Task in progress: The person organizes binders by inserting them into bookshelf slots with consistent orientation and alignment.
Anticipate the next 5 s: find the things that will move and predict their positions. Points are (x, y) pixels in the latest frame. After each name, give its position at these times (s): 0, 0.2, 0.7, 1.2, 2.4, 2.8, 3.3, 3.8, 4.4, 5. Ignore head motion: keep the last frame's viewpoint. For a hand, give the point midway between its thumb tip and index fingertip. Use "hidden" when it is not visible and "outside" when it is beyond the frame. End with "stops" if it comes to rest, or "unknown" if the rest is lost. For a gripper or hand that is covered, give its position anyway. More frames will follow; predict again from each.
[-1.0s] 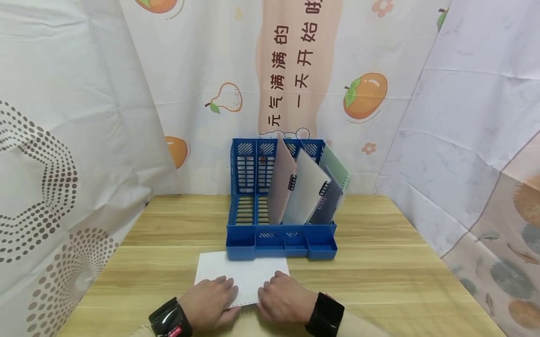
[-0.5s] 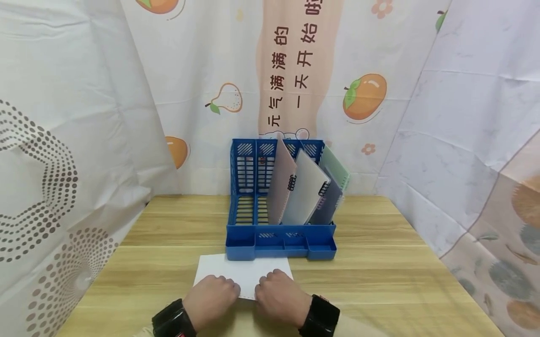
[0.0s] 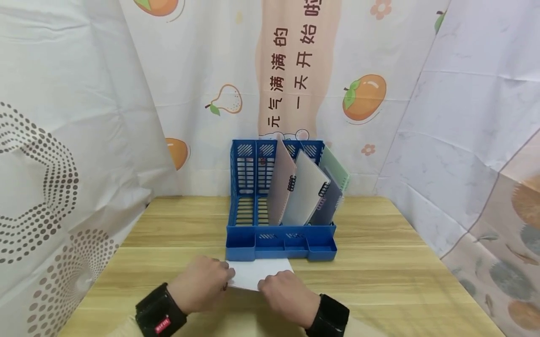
white spiral notebook with red rings: (253, 273) (251, 268) (254, 238) (270, 193) (282, 157) (275, 165) (273, 173) (276, 185) stops
left hand: (227, 287) (229, 264) (211, 213) (222, 211) (232, 225) stops
right hand: (273, 298) (279, 288) (281, 253) (289, 225) (285, 191) (278, 204) (277, 204) (279, 211) (281, 215) (293, 223)

